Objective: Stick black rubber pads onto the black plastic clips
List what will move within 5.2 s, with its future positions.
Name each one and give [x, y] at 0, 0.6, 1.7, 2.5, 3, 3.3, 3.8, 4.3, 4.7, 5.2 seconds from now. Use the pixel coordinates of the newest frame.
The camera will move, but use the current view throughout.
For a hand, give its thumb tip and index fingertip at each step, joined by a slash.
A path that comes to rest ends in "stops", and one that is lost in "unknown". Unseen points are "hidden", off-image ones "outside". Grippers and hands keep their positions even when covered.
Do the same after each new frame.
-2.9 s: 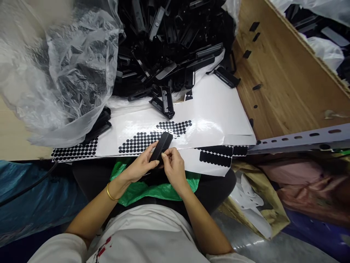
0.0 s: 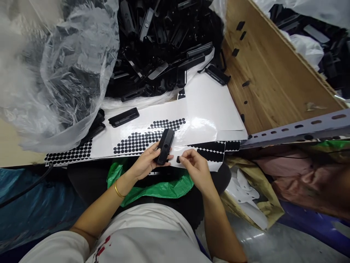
black plastic clip: [124, 118] [124, 118] [124, 118] [125, 116] [148, 142] [153, 147] [153, 147] [160, 146] stops
black oval rubber pad: [179, 159] [164, 154] [162, 152] hidden hidden hidden hidden hidden hidden hidden
black oval rubber pad: hidden hidden hidden hidden hidden hidden hidden [196, 153] [167, 156] [162, 155]
left hand: [163, 149]/[167, 142] [161, 149]/[164, 142] [162, 155]/[161, 141] [130, 124]/[129, 118] [148, 138]/[147, 140] [154, 143]/[153, 144] [154, 143]/[153, 145] [160, 147]/[161, 141] stops
right hand: [181, 155]/[183, 159] [164, 151]/[167, 155] [162, 151]/[164, 154] [162, 142]/[160, 143] [159, 140]/[159, 145] [157, 144]/[158, 147] [170, 146]/[171, 147] [198, 151]/[198, 153] [170, 151]/[172, 157] [163, 151]/[165, 156]

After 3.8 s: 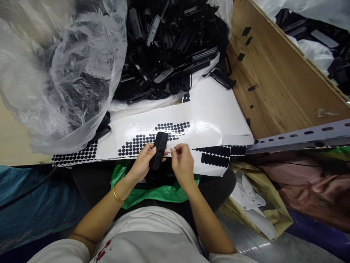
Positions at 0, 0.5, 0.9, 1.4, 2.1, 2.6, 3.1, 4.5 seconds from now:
black plastic clip: [159, 150] [165, 149] [169, 151] [166, 151] [164, 150] hidden hidden hidden
black plastic clip: [98, 135] [98, 135] [98, 135] [98, 135] [98, 135] [98, 135] [111, 135] [159, 154]
black oval rubber pad: hidden [200, 157] [172, 160] [167, 158] [165, 157] hidden hidden hidden
left hand: [158, 146]/[158, 148] [164, 151]/[165, 144] [166, 153]/[168, 146] [165, 153]/[166, 145] [166, 161]/[165, 145] [146, 160]/[150, 149] [114, 135]/[112, 137] [160, 145]/[161, 145]
right hand: [175, 149]/[175, 151] [202, 155]/[202, 157] [175, 155]/[177, 161] [167, 154]/[170, 159] [166, 154]/[167, 159] [183, 149]/[186, 150] [175, 142]/[172, 143] [164, 151]/[166, 156]

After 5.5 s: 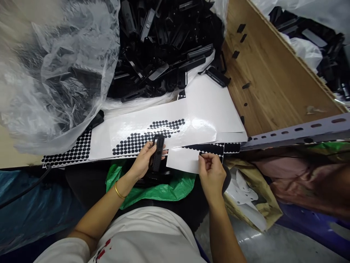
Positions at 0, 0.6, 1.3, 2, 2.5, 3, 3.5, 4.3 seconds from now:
black plastic clip: [157, 153] [158, 159] [154, 162] [156, 160] hidden hidden hidden hidden
black plastic clip: hidden hidden hidden hidden hidden [113, 118] [144, 129] [156, 148]
black plastic clip: hidden hidden hidden hidden hidden hidden [125, 125] [133, 127]
black oval rubber pad: hidden [178, 158] [163, 150] hidden hidden hidden hidden hidden
left hand: [159, 143]/[158, 145] [161, 148]/[161, 145] [159, 151]/[161, 148] [162, 165]/[161, 158] [86, 120]/[70, 105] [111, 120]/[111, 111] [147, 134]/[142, 129] [156, 144]/[160, 146]
right hand: [198, 156]/[199, 156] [182, 153]/[183, 156] [165, 146]/[167, 150] [169, 146]/[171, 145] [171, 144]/[172, 145] [167, 143]/[167, 145] [171, 136]/[169, 138] [160, 145]/[161, 149]

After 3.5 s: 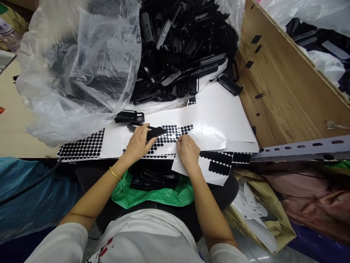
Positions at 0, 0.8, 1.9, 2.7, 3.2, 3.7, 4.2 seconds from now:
black plastic clip: [154, 132] [164, 152] [171, 157] [172, 154] [171, 154] [169, 153] [167, 153]
black plastic clip: [137, 127] [144, 129] stops
black oval rubber pad: hidden hidden [212, 165] [174, 162] [171, 162] [171, 160] hidden
left hand: [156, 137]/[152, 132] [165, 148]/[169, 151] [171, 156]/[172, 152] [171, 157]/[173, 148] [171, 157]/[172, 147] [173, 162]/[170, 146] [169, 165]/[168, 147]
right hand: [179, 141]/[177, 142] [169, 149]/[170, 153] [210, 165]/[211, 162] [176, 158]/[178, 163] [174, 157]/[175, 162] [172, 157]/[172, 161] [170, 158]/[170, 160]

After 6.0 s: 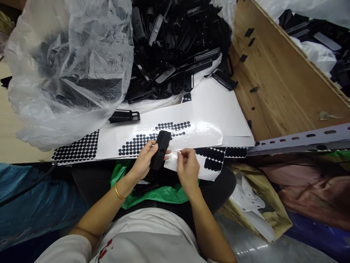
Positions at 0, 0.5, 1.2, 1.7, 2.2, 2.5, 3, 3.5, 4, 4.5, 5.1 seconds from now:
black plastic clip: [160, 150] [166, 151] [169, 152] [168, 153] [167, 154] [167, 153] [167, 150] [167, 151] [166, 151] [165, 151] hidden
black oval rubber pad: hidden hidden [175, 163] [168, 160] [166, 161] [166, 160] [167, 158] [166, 159] [165, 159] hidden hidden
left hand: [161, 143]/[159, 145] [168, 148]/[167, 146] [168, 152]/[171, 144] [168, 153]/[170, 144] [166, 154]/[169, 143] [166, 160]/[169, 142] [163, 156]/[164, 141] [163, 158]/[165, 142] [163, 157]/[165, 141] [167, 161]/[166, 142] [141, 144]/[143, 135]
right hand: [180, 153]/[180, 154] [202, 161]/[203, 162] [178, 157]/[180, 162] [170, 156]/[173, 161] [167, 157]/[169, 160] [168, 155]/[170, 160] [169, 153]/[172, 158] [168, 154]/[171, 159] [167, 154]/[170, 159] [167, 153]/[168, 158] [177, 148]/[179, 149]

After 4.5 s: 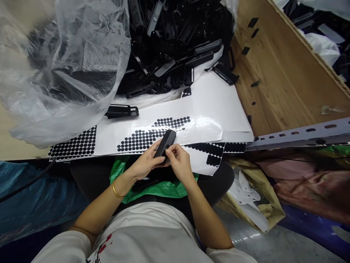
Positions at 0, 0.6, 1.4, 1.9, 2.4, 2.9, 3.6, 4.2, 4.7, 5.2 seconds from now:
black plastic clip: [120, 113] [120, 113] [141, 122] [149, 126] [160, 147] [160, 146] [168, 145] [170, 147] stops
black plastic clip: [125, 109] [125, 109] [131, 116] [135, 113] stops
black oval rubber pad: hidden hidden hidden hidden hidden hidden hidden [186, 162] [168, 157] [168, 157]
left hand: [167, 157]/[166, 137] [141, 140]/[142, 130] [136, 125]/[139, 122] [149, 130]/[146, 134] [159, 143]/[159, 146] [160, 143]/[158, 145] [167, 146]/[167, 142] [168, 149]/[170, 140] [167, 153]/[170, 143] [166, 153]/[170, 143]
right hand: [167, 149]/[168, 154] [177, 143]/[179, 144] [153, 144]/[153, 147] [164, 145]/[166, 149] [163, 145]/[164, 149] [168, 146]/[169, 148] [204, 157]/[204, 160] [191, 157]/[192, 161] [171, 153]/[174, 158] [170, 152]/[174, 159]

